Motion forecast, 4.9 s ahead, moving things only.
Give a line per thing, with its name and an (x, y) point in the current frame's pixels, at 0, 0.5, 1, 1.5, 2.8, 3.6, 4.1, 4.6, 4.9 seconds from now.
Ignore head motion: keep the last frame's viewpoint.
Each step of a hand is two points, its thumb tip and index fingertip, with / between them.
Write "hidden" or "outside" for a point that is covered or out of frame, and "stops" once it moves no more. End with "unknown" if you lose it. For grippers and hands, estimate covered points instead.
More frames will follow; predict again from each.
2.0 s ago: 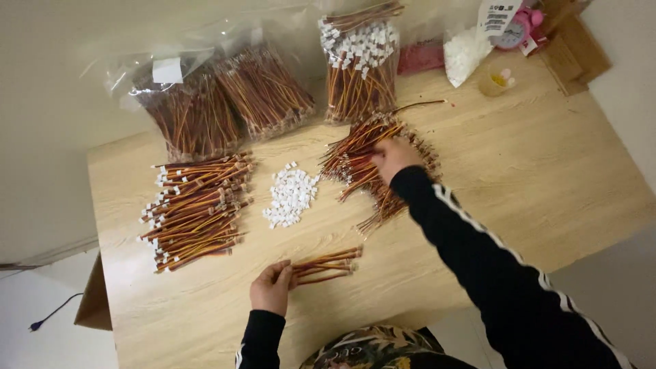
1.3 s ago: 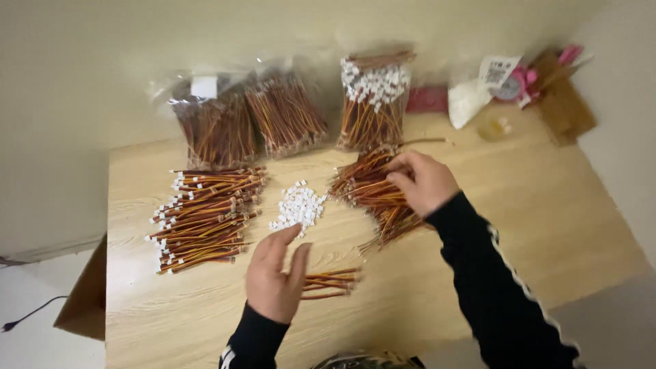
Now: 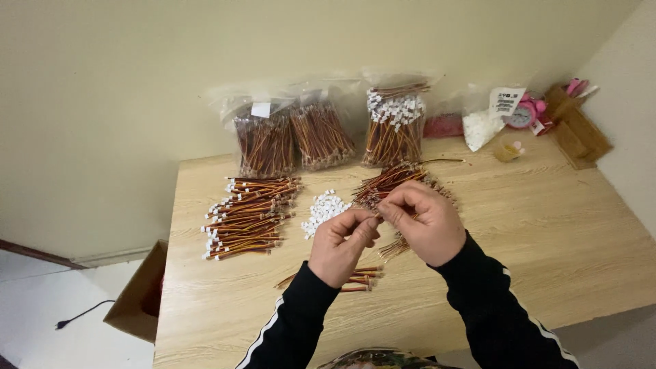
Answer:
red-orange-brown wire lead: (377, 214) (383, 216) (358, 236) (351, 245) (345, 238) (332, 228) (334, 220) (328, 215) (325, 216)
left hand: (376, 220)/(380, 220) (345, 242)/(347, 245) (340, 243)/(344, 244) (342, 247)/(344, 250) (341, 233)/(341, 236) (294, 219)/(299, 221) (292, 209)/(299, 213) (308, 207)/(312, 211) (311, 210)/(317, 214)
right hand: (380, 205)/(383, 211) (422, 181)/(422, 185) (366, 228)/(367, 222) (356, 243)/(362, 243) (348, 242)/(350, 245) (367, 232)/(364, 234) (372, 223)/(375, 235) (340, 216)/(340, 216) (329, 219)/(329, 220)

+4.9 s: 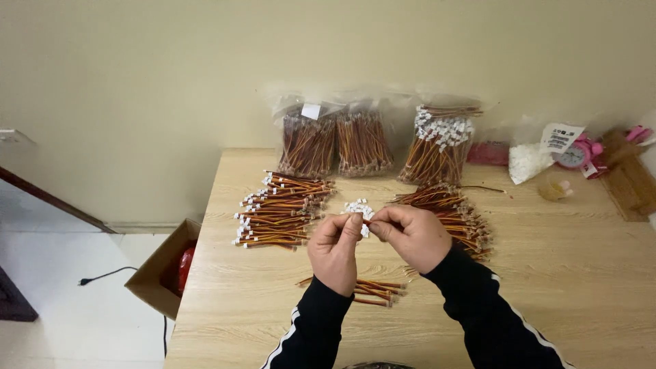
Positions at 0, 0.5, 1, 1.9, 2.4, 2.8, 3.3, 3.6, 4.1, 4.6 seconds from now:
red-orange-brown wire lead: (368, 222) (369, 226) (368, 227) (371, 231) (370, 235) (383, 270) (387, 259) (379, 242) (373, 255) (374, 258)
small white plastic connector: hidden hidden hidden hidden hidden hidden hidden (342, 241) (355, 253) (359, 255)
left hand: (357, 214)/(362, 219) (360, 220)/(365, 223) (362, 224)/(366, 226) (356, 244)/(359, 220) (350, 243)/(353, 221) (323, 263)/(319, 255) (333, 248)/(327, 247) (342, 245)/(339, 239) (355, 256)/(357, 246) (357, 259)/(361, 246)
right hand: (370, 226)/(370, 227) (370, 227)/(369, 233) (370, 230)/(369, 234) (376, 232)/(377, 239) (376, 235)/(375, 240) (390, 270)/(391, 276) (393, 259)/(393, 266) (386, 242)/(386, 246) (382, 255)/(384, 262) (385, 257)/(387, 267)

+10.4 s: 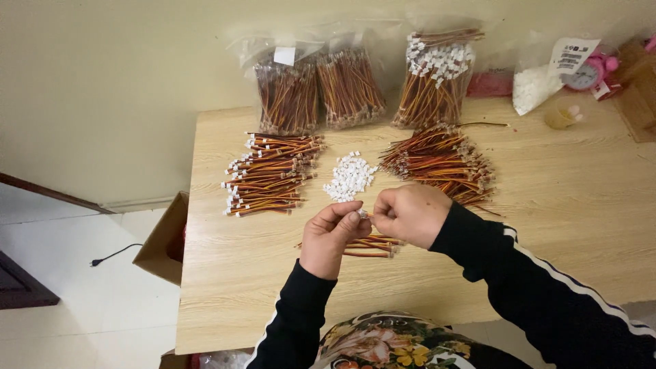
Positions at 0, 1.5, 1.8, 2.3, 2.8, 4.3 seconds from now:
right hand: (373, 223)/(381, 220) (374, 215)/(384, 212) (376, 218)/(382, 216) (374, 219)/(379, 219) (376, 212)/(374, 216) (373, 204)/(376, 205)

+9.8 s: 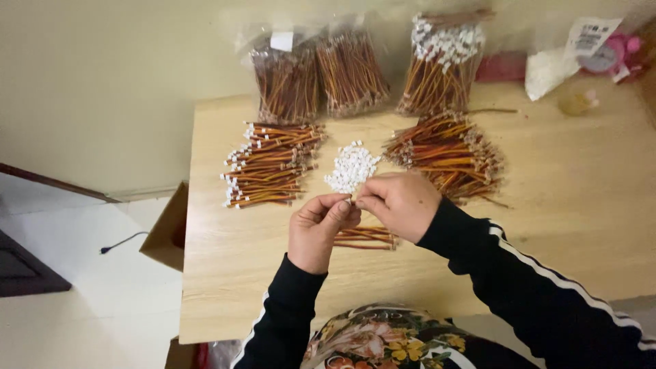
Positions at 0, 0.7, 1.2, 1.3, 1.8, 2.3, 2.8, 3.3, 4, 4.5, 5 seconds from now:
red-orange-brown wire lead: (355, 200) (357, 237) (378, 252) stops
small white plastic connector: (350, 199) (342, 233) (342, 244) stops
red-orange-brown wire lead: hidden (325, 227) (313, 204) (305, 182) (345, 163) (381, 204) (379, 190) (398, 189) (376, 206) (378, 218) (372, 212)
left hand: (343, 204)/(346, 197) (310, 243)/(302, 231) (312, 225)/(309, 225) (320, 206)/(318, 208) (347, 208)/(342, 204) (377, 211)/(381, 201) (377, 197)/(379, 202) (352, 214)/(355, 220) (368, 210)/(369, 210) (369, 216)/(367, 219) (361, 205)/(367, 212)
right hand: (356, 202)/(360, 203) (355, 234)/(353, 231) (360, 220)/(357, 215) (350, 216)/(346, 211) (376, 189)/(377, 196) (386, 204)/(388, 211) (382, 187)/(389, 195) (442, 160)/(442, 171) (382, 205)/(386, 198) (383, 215)/(390, 215) (380, 214)/(385, 213)

